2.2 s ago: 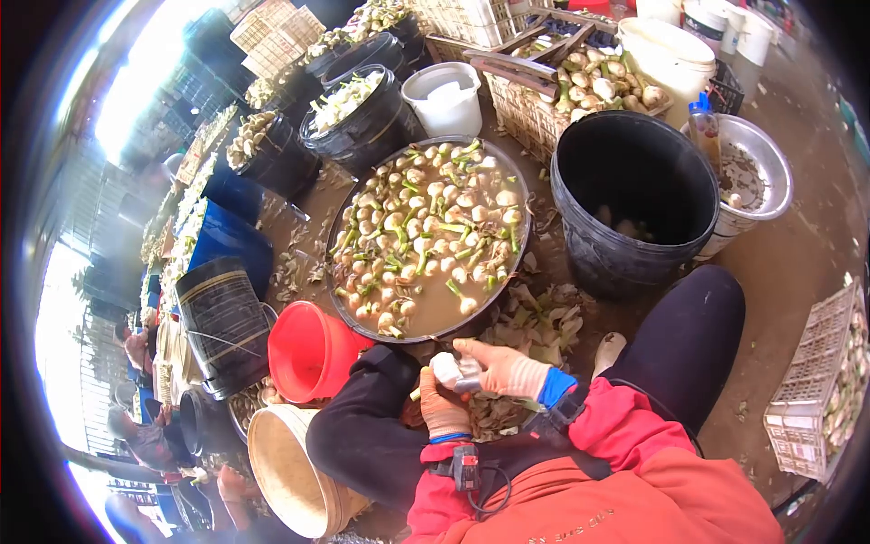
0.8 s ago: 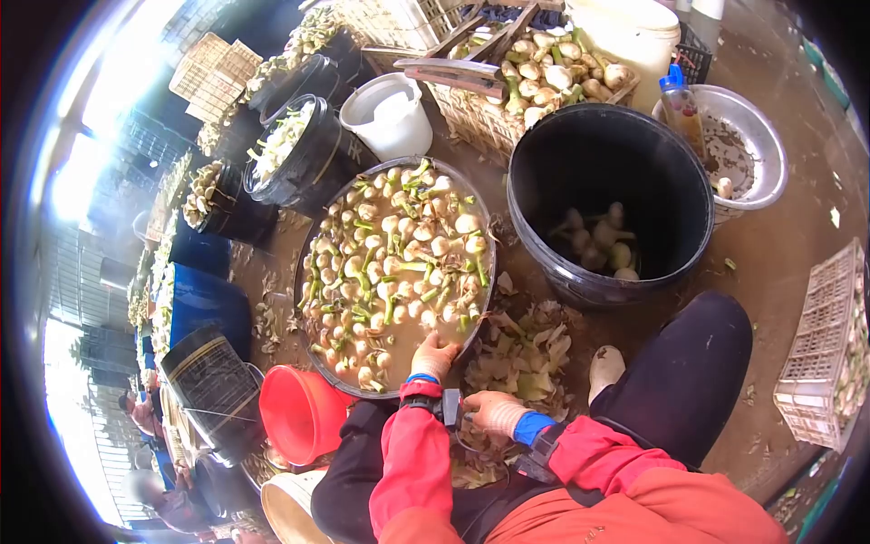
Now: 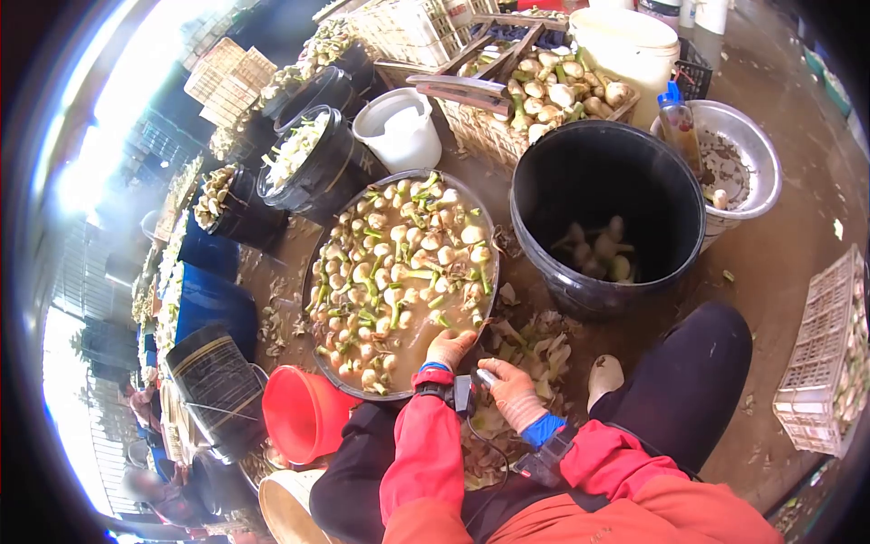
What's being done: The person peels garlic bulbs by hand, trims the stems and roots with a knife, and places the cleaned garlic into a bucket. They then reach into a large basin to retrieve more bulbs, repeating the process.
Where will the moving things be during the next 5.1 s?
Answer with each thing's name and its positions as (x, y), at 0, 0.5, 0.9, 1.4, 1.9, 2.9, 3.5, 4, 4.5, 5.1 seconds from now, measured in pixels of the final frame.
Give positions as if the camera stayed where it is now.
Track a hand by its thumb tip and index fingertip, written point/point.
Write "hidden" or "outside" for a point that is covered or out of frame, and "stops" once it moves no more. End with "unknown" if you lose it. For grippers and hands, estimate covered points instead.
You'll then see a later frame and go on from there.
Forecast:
small metal knife: (485, 375) (479, 380) (475, 401) (457, 414) (463, 414) (523, 349) (466, 469) (466, 451) (465, 436) (476, 386)
garlic bulb with green stem: (459, 333) (462, 386) (466, 412) (443, 422) (440, 426) (432, 437) (424, 434) (414, 431) hidden hidden
left hand: (470, 331)/(460, 333) (475, 390)/(456, 363) (479, 414)/(454, 391) (416, 425)/(435, 406) (413, 423)/(441, 419) (406, 430)/(424, 425) (403, 426)/(424, 419) (387, 428)/(410, 415) (383, 355)/(377, 349) (409, 358)/(409, 359)
right hand: (489, 379)/(480, 361) (473, 376)/(469, 355) (464, 401)/(460, 377) (455, 415)/(440, 404) (459, 417)/(445, 402) (515, 347)/(514, 331) (464, 474)/(461, 469) (498, 451)/(480, 452) (469, 439)/(470, 431) (471, 377)/(470, 369)

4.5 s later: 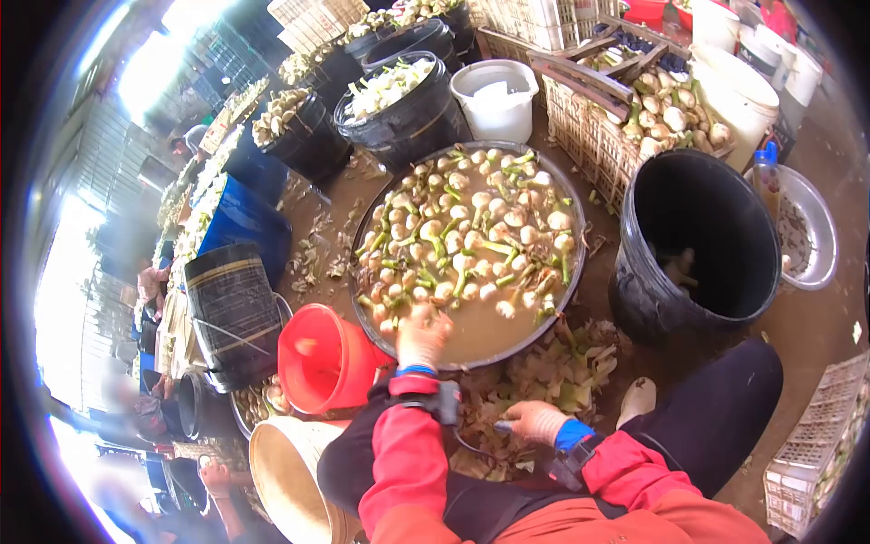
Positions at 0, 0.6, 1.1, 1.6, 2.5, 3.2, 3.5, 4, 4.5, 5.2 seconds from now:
small metal knife: (503, 426) (531, 377) (519, 395) (534, 365) (526, 395) (528, 389) (535, 379) (522, 403) (537, 372) (596, 348)
garlic bulb with green stem: hidden hidden hidden (495, 310) (508, 407) (512, 406) (507, 388) (502, 412) (518, 421) (474, 394)
left hand: (442, 321)/(436, 313) (471, 331)/(468, 332) (493, 318)/(471, 301) (501, 310)/(504, 303) (520, 414)/(505, 383) (529, 411)/(497, 374) (479, 394)/(490, 389) (507, 409)/(494, 392) (519, 439)/(505, 382) (455, 399)/(467, 393)
right hand: (508, 429)/(507, 421) (529, 366)/(528, 358) (517, 393)/(515, 380) (535, 355)/(541, 337) (515, 390)/(510, 370) (525, 392)/(518, 372) (529, 382)/(526, 361) (514, 404)/(507, 393) (532, 376)/(535, 358) (597, 338)/(596, 323)

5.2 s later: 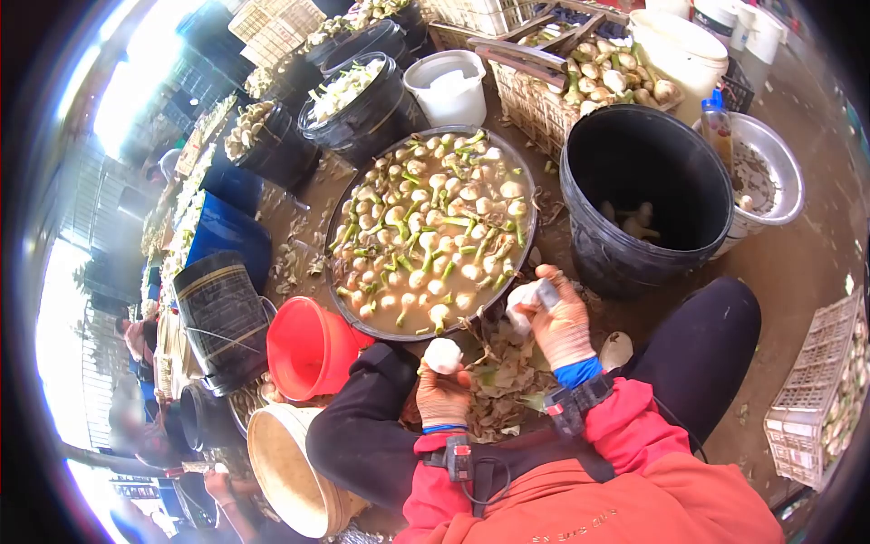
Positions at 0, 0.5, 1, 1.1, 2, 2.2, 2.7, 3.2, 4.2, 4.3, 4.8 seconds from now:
small metal knife: (546, 294) (478, 368) (482, 374) (482, 366) (485, 347) (487, 354) (486, 351) (482, 352) (491, 353) (510, 336) (480, 366)
garlic bulb with green stem: (442, 355) (425, 345) (260, 350) (270, 350) hidden hidden hidden hidden hidden hidden hidden
garlic bulb with green stem: (439, 314) (439, 314) (439, 314) (439, 314) (470, 360) (476, 366) (460, 360) (463, 360) (465, 373) (464, 380) (440, 381)
left hand: (424, 360)/(435, 354) (404, 354)/(418, 350) (295, 316)/(315, 302) (369, 302)/(378, 294) (489, 369)/(459, 340) (492, 375)/(464, 344) (441, 364)/(441, 342) (447, 361)/(451, 342) (442, 360)/(457, 354) (452, 363)/(462, 354) (406, 366)/(439, 363)
right hand: (545, 284)/(543, 271) (479, 366)/(467, 350) (489, 376)/(486, 369) (488, 372)/(486, 366) (478, 341)/(469, 333) (476, 352)/(472, 332) (479, 350)/(469, 330) (474, 351)/(467, 335) (483, 352)/(479, 340) (502, 332)/(500, 321) (478, 368)/(471, 354)

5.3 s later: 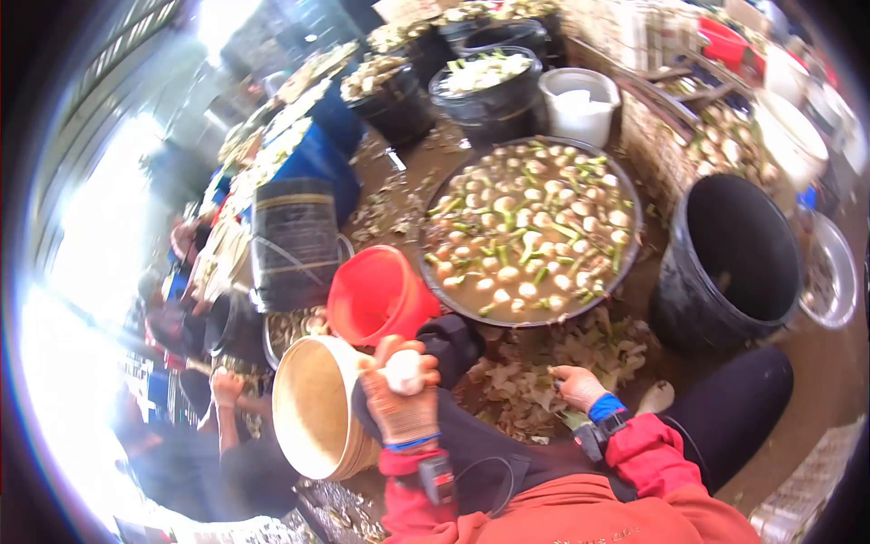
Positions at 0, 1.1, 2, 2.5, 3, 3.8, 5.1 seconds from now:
small metal knife: (557, 384) (574, 380) (547, 367) (561, 367) (563, 363) (589, 352) (594, 343)
garlic bulb with green stem: (404, 371) hidden (303, 265) hidden hidden hidden hidden
left hand: (356, 363)/(393, 341) (366, 265)/(365, 263) (308, 275)/(308, 257) (371, 303)/(368, 269) (546, 305)/(535, 292) (580, 367)/(577, 336) (562, 341)/(583, 341)
right hand: (559, 384)/(550, 373) (575, 381)/(586, 387) (543, 364)/(545, 368) (562, 378)/(563, 381) (563, 361)/(562, 368) (580, 350)/(584, 329) (593, 343)/(587, 332)

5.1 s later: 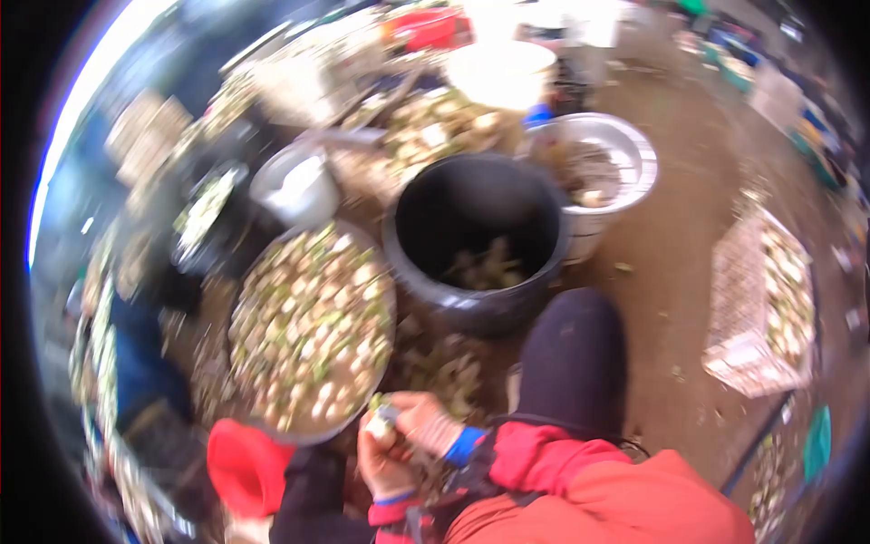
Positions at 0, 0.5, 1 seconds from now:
small metal knife: (387, 412) (389, 419) (412, 419)
left hand: (353, 435)/(376, 419) (374, 440)/(374, 431) (408, 461)/(401, 419)
right hand: (385, 415)/(375, 408) (387, 419)/(379, 406) (412, 410)/(407, 402)

